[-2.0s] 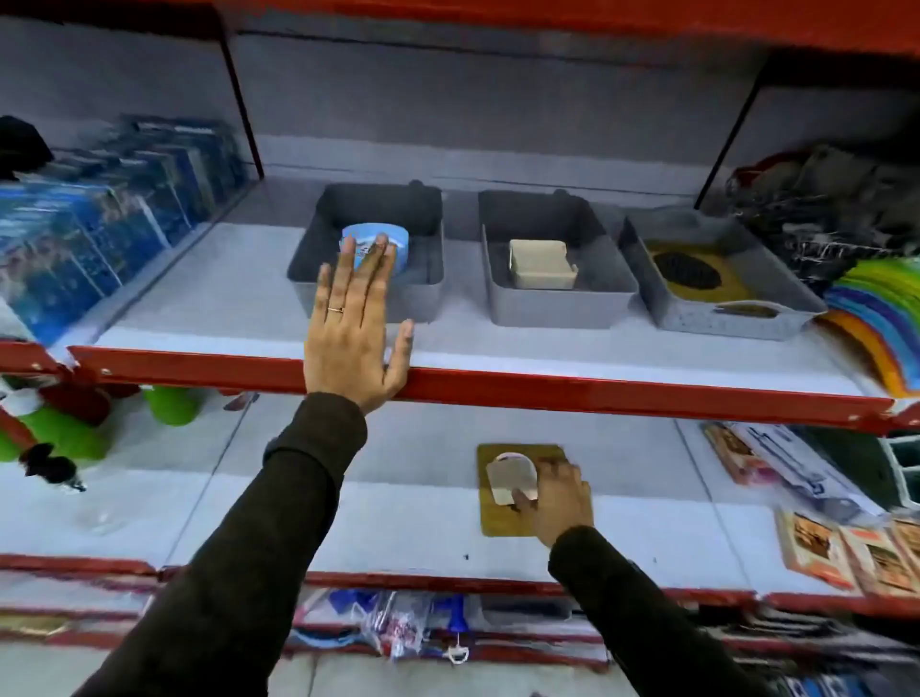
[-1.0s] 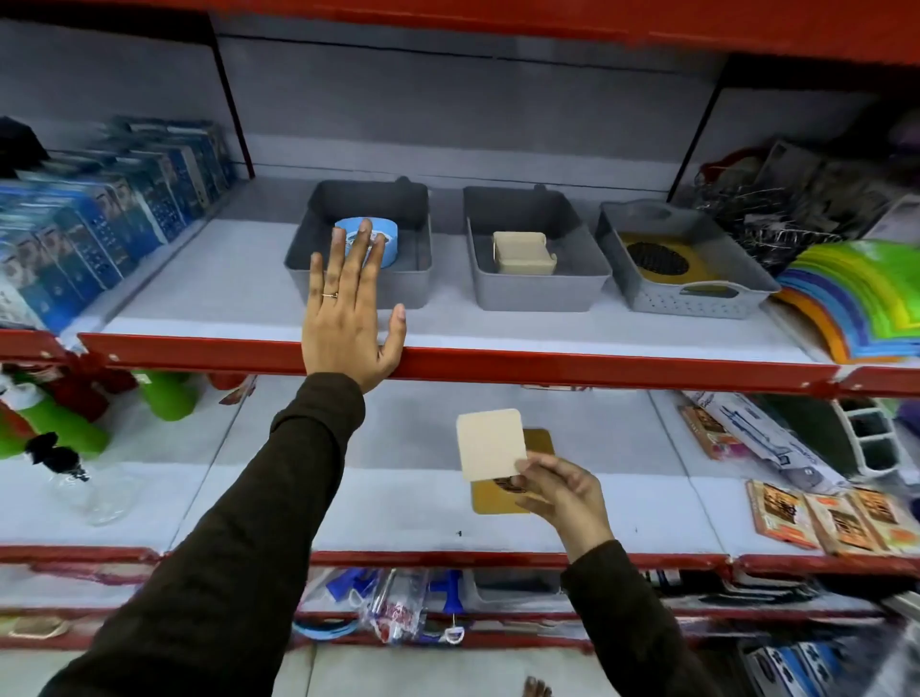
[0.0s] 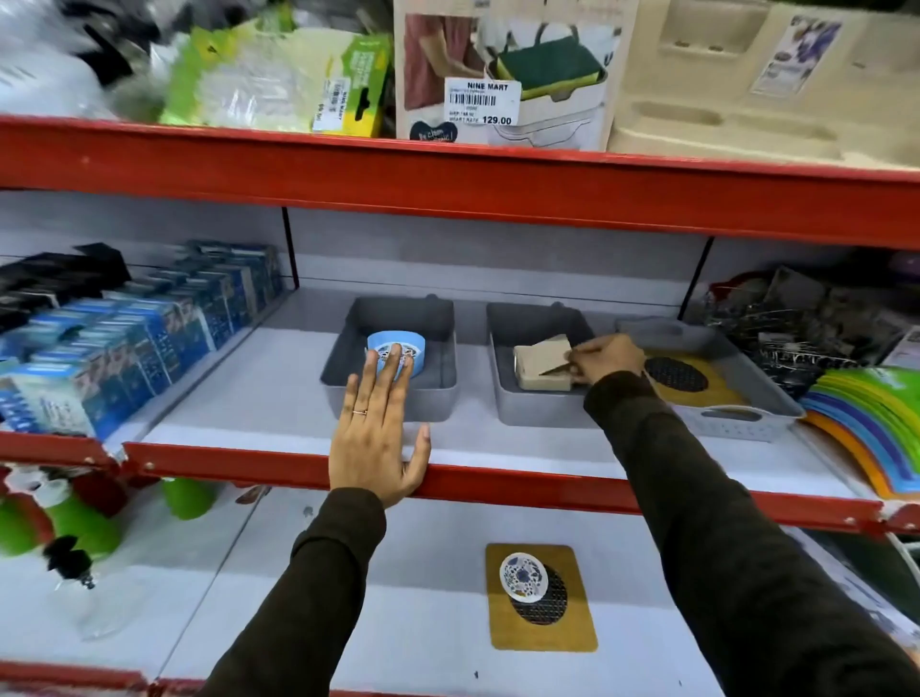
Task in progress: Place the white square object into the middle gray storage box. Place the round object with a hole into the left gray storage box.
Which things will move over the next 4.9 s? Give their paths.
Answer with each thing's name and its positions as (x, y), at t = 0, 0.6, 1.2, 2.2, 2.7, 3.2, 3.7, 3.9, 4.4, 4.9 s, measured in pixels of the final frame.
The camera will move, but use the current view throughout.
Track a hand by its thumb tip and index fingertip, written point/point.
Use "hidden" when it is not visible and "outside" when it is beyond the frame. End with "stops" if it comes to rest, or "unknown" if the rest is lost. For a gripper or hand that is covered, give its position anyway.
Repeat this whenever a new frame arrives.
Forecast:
round patterned white coaster: (523, 576) (523, 576) (524, 570) (531, 586) (522, 608) (552, 474) (444, 350) (414, 341) (397, 350) (397, 350)
left hand: (422, 423)/(394, 363) (422, 421)/(398, 360) (425, 419)/(399, 359) (424, 421)/(401, 358) (424, 421)/(398, 359) (426, 424)/(393, 361) (423, 427)/(391, 361) (425, 426)/(390, 362) (425, 427)/(406, 368) (500, 603)/(490, 564)
right hand: (566, 355)/(569, 356) (502, 558)/(507, 563) (524, 582)/(555, 567) (522, 602)/(561, 580) (543, 610)/(542, 599) (585, 519)/(593, 488) (462, 370)/(469, 355) (425, 342)/(425, 343) (472, 378)/(467, 363) (582, 619)/(580, 608)

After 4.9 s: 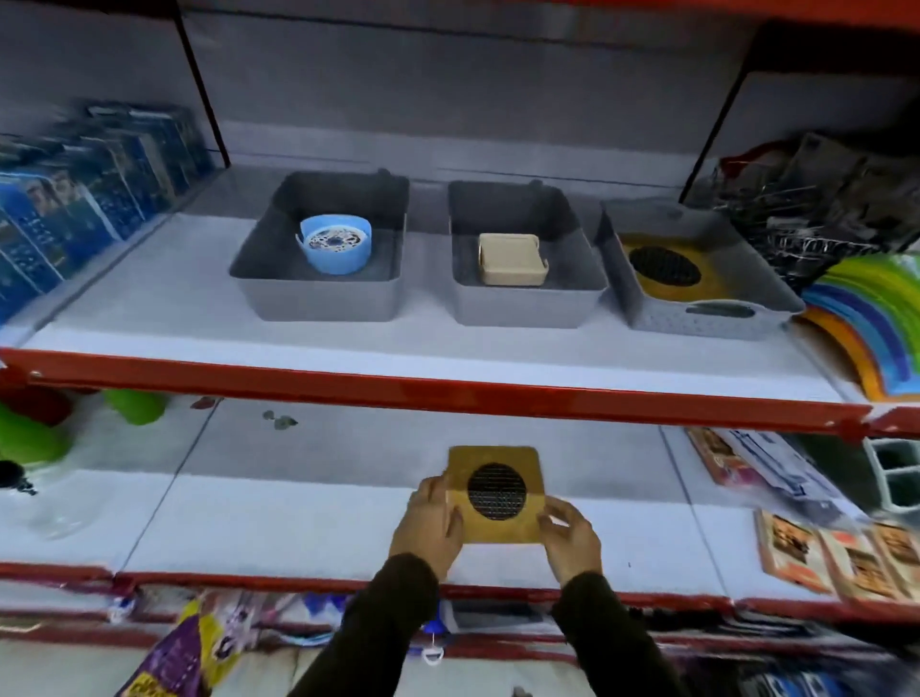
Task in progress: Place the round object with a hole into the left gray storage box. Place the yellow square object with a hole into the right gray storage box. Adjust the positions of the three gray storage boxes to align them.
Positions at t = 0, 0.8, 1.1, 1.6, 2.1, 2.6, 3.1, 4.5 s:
yellow square mat with black mesh circle: (496, 493) (520, 524) (542, 470) (602, 331) (700, 254) (676, 279) stops
left hand: (456, 503)/(450, 467) (457, 554)/(460, 540) (456, 509)/(459, 493) (513, 368)/(512, 327) (667, 254)/(657, 237) (664, 253)/(656, 245) (509, 211)/(496, 183) (308, 182)/(321, 212)
right hand: (539, 516)/(539, 505) (580, 577)/(582, 553) (624, 535)/(630, 513) (697, 421)/(712, 370) (789, 276)/(796, 263) (754, 250)/(746, 253) (556, 223)/(561, 204) (357, 186)/(352, 185)

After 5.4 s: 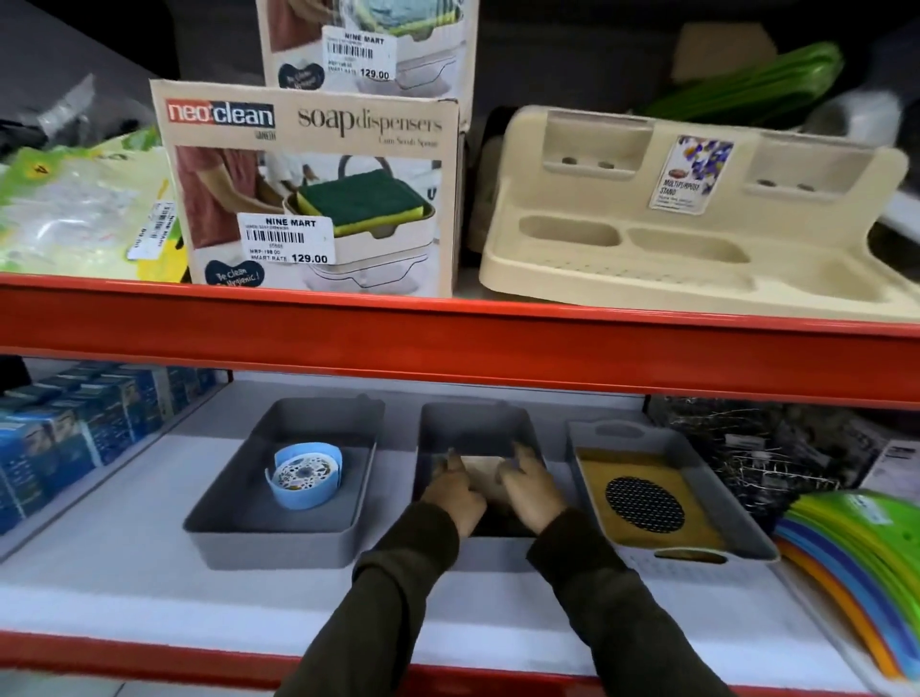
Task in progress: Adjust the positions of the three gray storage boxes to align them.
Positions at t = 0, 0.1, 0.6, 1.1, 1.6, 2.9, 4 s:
white square coaster: (484, 474) (484, 481) (491, 476) (489, 504) stops
yellow square mat with black mesh circle: (644, 503) (644, 503) (644, 503) (650, 501) (636, 488) (683, 610) (683, 610)
gray storage box with blue holder: (292, 484) (292, 484) (292, 484) (292, 484) (292, 484) (292, 484) (334, 541)
gray storage box with cream holder: (483, 486) (483, 486) (483, 486) (483, 486) (483, 486) (497, 562) (506, 563)
gray perforated storage basket with handles: (664, 503) (664, 503) (664, 503) (664, 503) (664, 503) (718, 623) (728, 647)
left hand: (474, 489)/(459, 460) (475, 479)/(471, 471) (494, 459)/(482, 445) (638, 529)/(620, 496) (657, 530)/(634, 509) (605, 661)/(592, 626) outside/(384, 633)
right hand: (498, 465)/(496, 449) (493, 466)/(489, 464) (559, 448)/(547, 420) (660, 507)/(654, 503) (657, 528)/(641, 507) (672, 679)/(626, 621) outside/(483, 663)

